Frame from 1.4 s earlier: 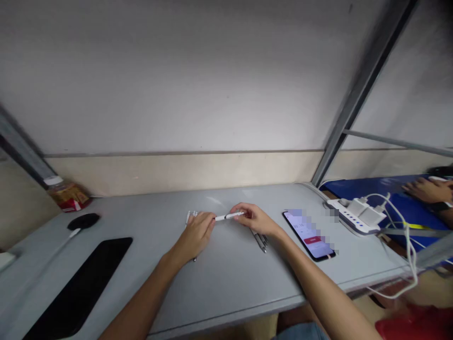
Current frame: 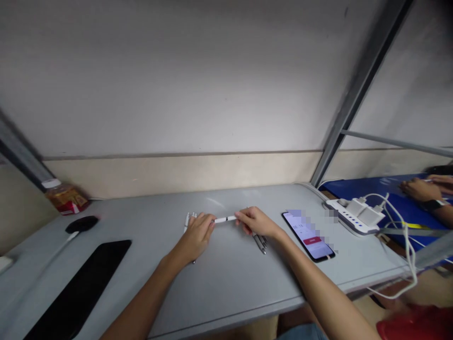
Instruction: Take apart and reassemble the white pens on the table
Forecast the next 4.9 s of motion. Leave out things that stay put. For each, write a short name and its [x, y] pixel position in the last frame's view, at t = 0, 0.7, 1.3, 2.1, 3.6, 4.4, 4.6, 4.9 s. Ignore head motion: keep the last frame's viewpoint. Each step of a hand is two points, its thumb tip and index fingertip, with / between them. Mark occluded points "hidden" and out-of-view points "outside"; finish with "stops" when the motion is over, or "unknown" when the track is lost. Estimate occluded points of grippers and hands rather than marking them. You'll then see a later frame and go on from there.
white pen with grey grip: [220, 220] [222, 221] [261, 214] [252, 212] [257, 245] stops
white pen with grey grip: hidden hidden [199, 234] [199, 234] [216, 229] [221, 220] [216, 221] [220, 218]
left hand: [216, 223]/[217, 226] [207, 223]/[212, 229] [198, 226]/[202, 216] [204, 226]/[204, 217] [218, 231]/[213, 234] [212, 223]/[214, 230] [207, 224]/[210, 231] [213, 220]/[215, 228]
right hand: [236, 216]/[237, 227] [233, 214]/[238, 230] [259, 190]/[258, 188] [250, 196]/[244, 193] [234, 223]/[231, 211] [234, 214]/[239, 229] [232, 218]/[235, 226] [232, 218]/[231, 214]

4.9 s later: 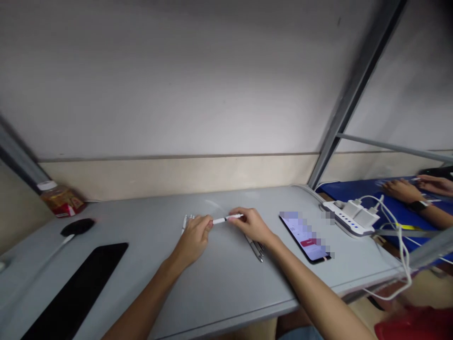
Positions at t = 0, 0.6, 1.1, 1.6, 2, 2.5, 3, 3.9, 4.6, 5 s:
white pen with grey grip: [218, 221] [218, 224] [218, 222] [218, 216] [219, 222] [221, 223] [218, 222] [218, 223] [217, 225] [234, 211]
left hand: [211, 223]/[213, 232] [215, 227]/[215, 229] [213, 225]/[215, 230] [209, 222]/[213, 220] [215, 226]/[216, 228] [217, 228]/[219, 230] [214, 226]/[216, 230] [213, 226]/[216, 229] [205, 227]/[208, 234] [214, 227]/[218, 223]
right hand: [230, 221]/[229, 217] [232, 222]/[231, 223] [237, 221]/[232, 221] [243, 211]/[238, 210] [232, 220]/[226, 218] [232, 218]/[229, 222] [234, 218]/[234, 224] [231, 226]/[230, 219] [228, 228]/[228, 235] [244, 202]/[242, 205]

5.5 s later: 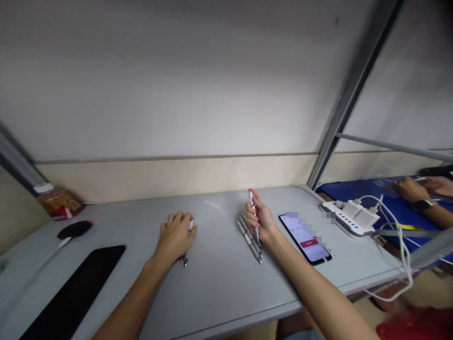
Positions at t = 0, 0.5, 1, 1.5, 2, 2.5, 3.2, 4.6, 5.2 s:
white pen with grey grip: [255, 215] [254, 215] [242, 222] [241, 236] [245, 244] [241, 250] [247, 250] stops
white pen with grey grip: [189, 236] [189, 236] [189, 236] [189, 236] [189, 236] [189, 236] [190, 234] [217, 224] [217, 225]
left hand: [195, 225]/[192, 223] [193, 226]/[190, 222] [194, 225]/[192, 221] [195, 225]/[193, 221] [196, 225]/[194, 222] [196, 224]/[194, 222] [195, 227]/[190, 227] [216, 229]/[217, 228] [206, 227]/[209, 235]
right hand: [252, 197]/[250, 191] [252, 198]/[250, 192] [238, 210]/[233, 204] [232, 228]/[229, 221] [236, 228]/[233, 222] [231, 236]/[232, 225] [236, 229]/[235, 221] [231, 215]/[238, 229] [230, 219]/[238, 233]

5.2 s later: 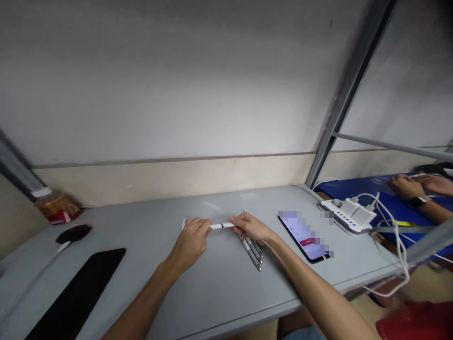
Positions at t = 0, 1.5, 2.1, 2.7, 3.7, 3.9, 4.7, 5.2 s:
left hand: [206, 228]/[209, 236] [212, 228]/[214, 231] [209, 227]/[217, 221] [211, 228]/[214, 229] [211, 229]/[214, 236] stops
right hand: [229, 219]/[238, 233] [232, 223]/[229, 223] [239, 219]/[233, 218] [236, 220]/[229, 218] [232, 219]/[240, 234] [231, 227]/[230, 220] [233, 220]/[234, 228] [230, 229]/[228, 222]

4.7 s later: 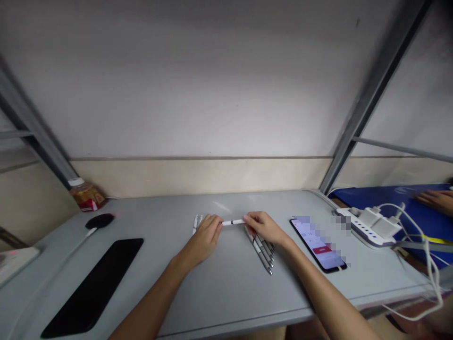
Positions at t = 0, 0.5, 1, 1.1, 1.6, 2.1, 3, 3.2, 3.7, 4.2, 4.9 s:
white pen with grey grip: [227, 223] [227, 224] [226, 225] [225, 224] [249, 211] [265, 216] [252, 223] [249, 238] [257, 253] stops
white pen with grey grip: hidden hidden hidden hidden hidden [202, 232] [202, 232] [202, 232] [202, 232] [202, 232] [229, 228]
left hand: [223, 226]/[225, 231] [222, 225]/[222, 232] [213, 227]/[218, 234] [213, 228]/[217, 234] [210, 215]/[214, 211] [199, 224]/[200, 220] [206, 225]/[203, 220] [207, 225]/[204, 220] [207, 225]/[204, 220] [207, 226]/[201, 226] [228, 230]/[227, 234]
right hand: [244, 219]/[245, 228] [241, 228]/[239, 222] [240, 225]/[235, 225] [239, 226]/[235, 226] [263, 198]/[256, 196] [265, 197]/[261, 194] [252, 207]/[246, 204] [240, 229]/[242, 224] [239, 243]/[243, 231] [240, 237]/[243, 228] [237, 232]/[231, 218]

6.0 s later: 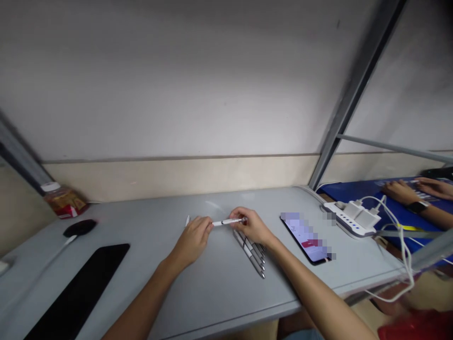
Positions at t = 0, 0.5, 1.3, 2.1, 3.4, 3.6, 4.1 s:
left hand: [211, 225]/[212, 231] [213, 226]/[213, 229] [209, 224]/[218, 218] [210, 225]/[213, 226] stops
right hand: [230, 223]/[231, 222] [233, 221]/[233, 224] [239, 217]/[235, 214] [236, 221]/[231, 216] [235, 218]/[236, 230] [233, 227]/[232, 226] [232, 226]/[230, 216]

